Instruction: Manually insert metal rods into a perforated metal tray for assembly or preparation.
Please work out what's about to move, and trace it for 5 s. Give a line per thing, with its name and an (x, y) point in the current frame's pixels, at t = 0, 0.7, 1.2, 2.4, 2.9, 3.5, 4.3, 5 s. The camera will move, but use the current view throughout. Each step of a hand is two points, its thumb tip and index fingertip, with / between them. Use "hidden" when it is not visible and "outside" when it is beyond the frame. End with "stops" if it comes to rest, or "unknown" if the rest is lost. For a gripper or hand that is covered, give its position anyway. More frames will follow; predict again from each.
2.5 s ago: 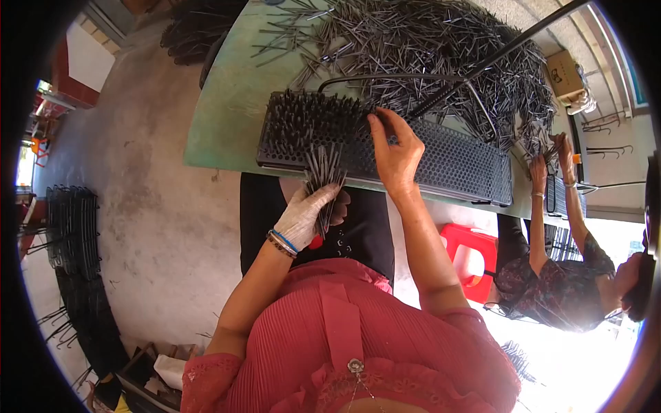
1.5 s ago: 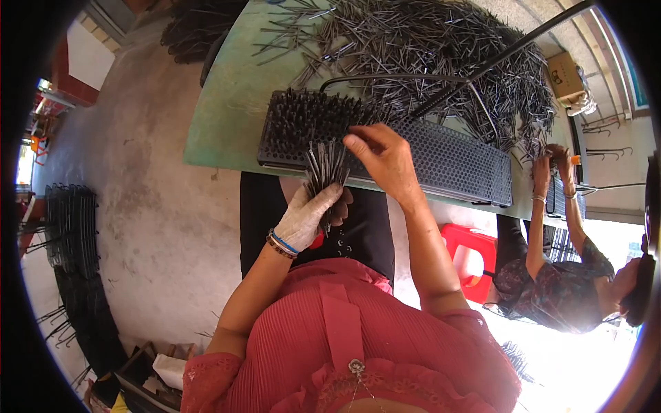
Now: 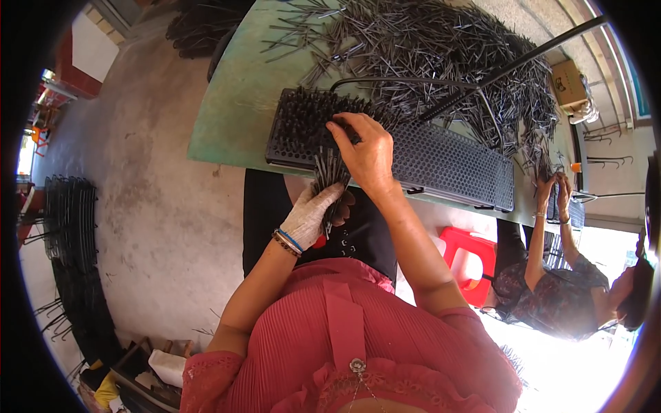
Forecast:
bundle of thin dark metal rods: (329, 184) (330, 183) (330, 184) (334, 185) (334, 186) (344, 186) (332, 185) (335, 186)
thin dark metal rod: hidden hidden hidden hidden hidden hidden (371, 146) (370, 128)
left hand: (337, 185)/(343, 189) (340, 187)/(345, 192) (342, 186)/(347, 189) (343, 187)/(348, 192) (342, 186)/(348, 191) (350, 190)/(357, 194) (334, 177)/(344, 182) (341, 184)/(349, 189)
right hand: (335, 125)/(341, 117) (337, 128)/(341, 115) (339, 124)/(338, 111) (363, 119)/(364, 110) (351, 131)/(352, 115) (352, 153)/(352, 147) (393, 132)/(390, 127) (373, 122)/(376, 113)

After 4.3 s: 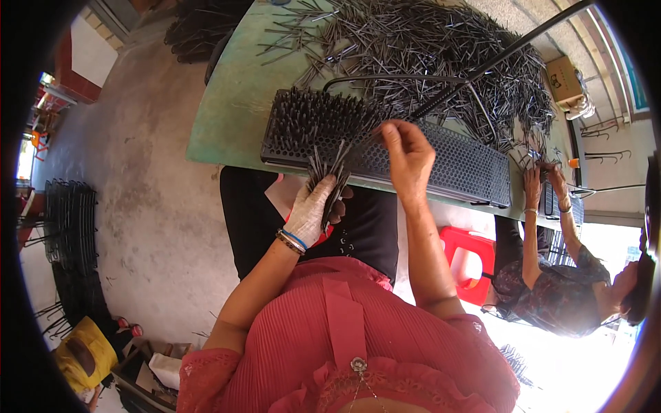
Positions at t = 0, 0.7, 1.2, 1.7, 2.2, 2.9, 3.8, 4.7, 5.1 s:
thin dark metal rod: (364, 142) (362, 125) (357, 124) hidden hidden hidden hidden hidden hidden
right hand: (385, 128)/(382, 124) (365, 119)/(367, 110) (362, 113)/(364, 102) (359, 128)/(359, 118) (356, 145)/(360, 136) (339, 116)/(342, 106) (330, 134)/(327, 122) (344, 164)/(342, 162) (355, 145)/(354, 146)

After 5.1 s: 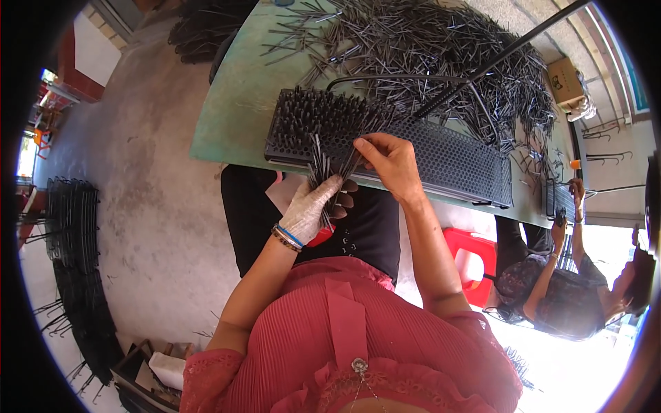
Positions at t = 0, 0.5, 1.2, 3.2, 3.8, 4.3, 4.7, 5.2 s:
thin dark metal rod: (351, 161) (362, 121) (350, 128) hidden hidden hidden hidden hidden
thin dark metal rod: hidden hidden hidden (354, 156) (343, 140) hidden hidden hidden
left hand: (336, 175)/(344, 177) (340, 186)/(346, 192) (334, 184)/(339, 187) stops
right hand: (357, 143)/(356, 144) (367, 113)/(369, 109) (363, 120)/(366, 113) (361, 140)/(364, 133) (352, 125)/(349, 119) (328, 120)/(325, 111) (330, 125)/(327, 114) (320, 137)/(314, 123)

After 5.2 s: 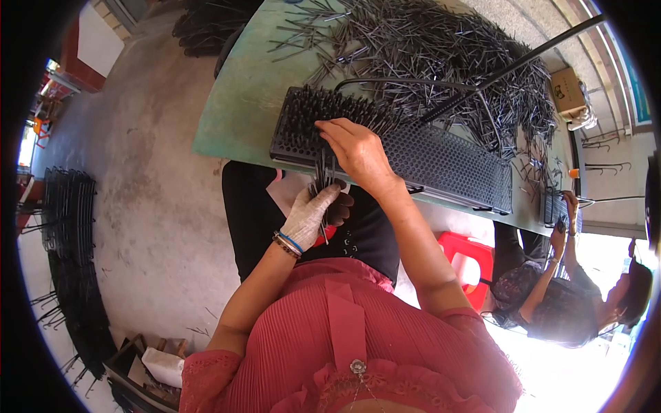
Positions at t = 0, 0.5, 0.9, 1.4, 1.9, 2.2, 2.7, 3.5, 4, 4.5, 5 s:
thin dark metal rod: hidden hidden (336, 161) (355, 147) hidden hidden hidden hidden hidden hidden hidden
left hand: (335, 185)/(341, 186) (336, 188)/(342, 190) (345, 189)/(354, 189) (347, 190)/(355, 189) (341, 185)/(349, 185) (343, 187)/(351, 189) (343, 191)/(350, 192) (340, 188)/(346, 190) (342, 191)/(347, 192) (337, 185)/(346, 189) (341, 181)/(352, 187)
right hand: (327, 137)/(322, 123) (320, 139)/(314, 124) (338, 165)/(339, 160) (368, 124)/(368, 122) (355, 117)/(357, 112) (353, 120)/(357, 114) (344, 129)/(347, 119) (340, 130)/(344, 119) (335, 140)/(334, 127) (350, 145)/(354, 138) (349, 167)/(348, 167)

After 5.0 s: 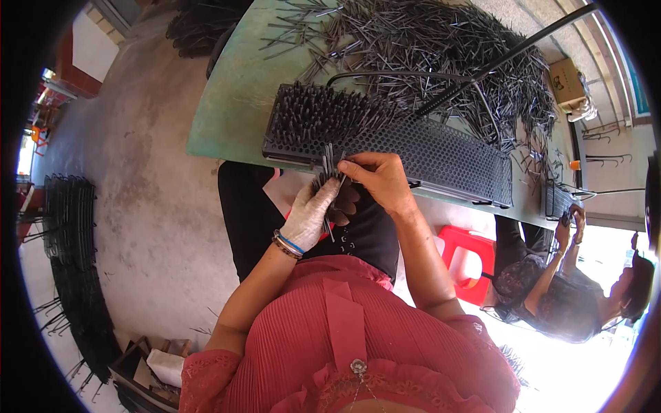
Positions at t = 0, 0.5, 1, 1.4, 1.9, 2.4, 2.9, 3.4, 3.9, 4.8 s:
bundle of thin dark metal rods: (328, 184) (355, 186) stops
left hand: (335, 179)/(347, 184) (365, 179)/(372, 184) (359, 184)/(363, 185) (358, 182)/(362, 183) (358, 183)/(366, 181) (367, 181)/(373, 180) (367, 183)/(374, 181) (364, 184)/(372, 180) (362, 180)/(371, 179) (362, 178)/(371, 179)
right hand: (343, 164)/(343, 164) (413, 127)/(412, 116) (371, 116)/(373, 101) (373, 116)/(377, 104) (381, 139)/(383, 130) (397, 142)/(398, 134) (389, 116)/(394, 104) (386, 116)/(395, 105) (378, 126)/(379, 115) (392, 122)/(390, 119)

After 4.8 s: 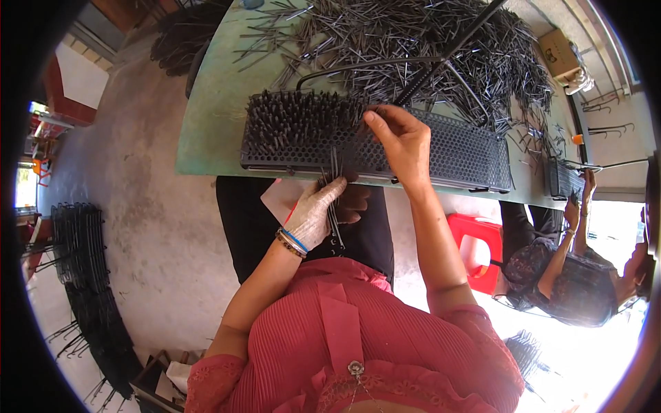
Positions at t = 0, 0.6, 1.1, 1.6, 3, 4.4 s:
bundle of thin dark metal rods: (333, 190) (331, 191) (330, 192) (330, 192) (328, 202) (328, 205)
right hand: (364, 117)/(363, 113) (346, 113)/(352, 102) (343, 116)/(348, 106) (344, 116)/(349, 106) (362, 124)/(365, 116) (349, 127)/(356, 114)

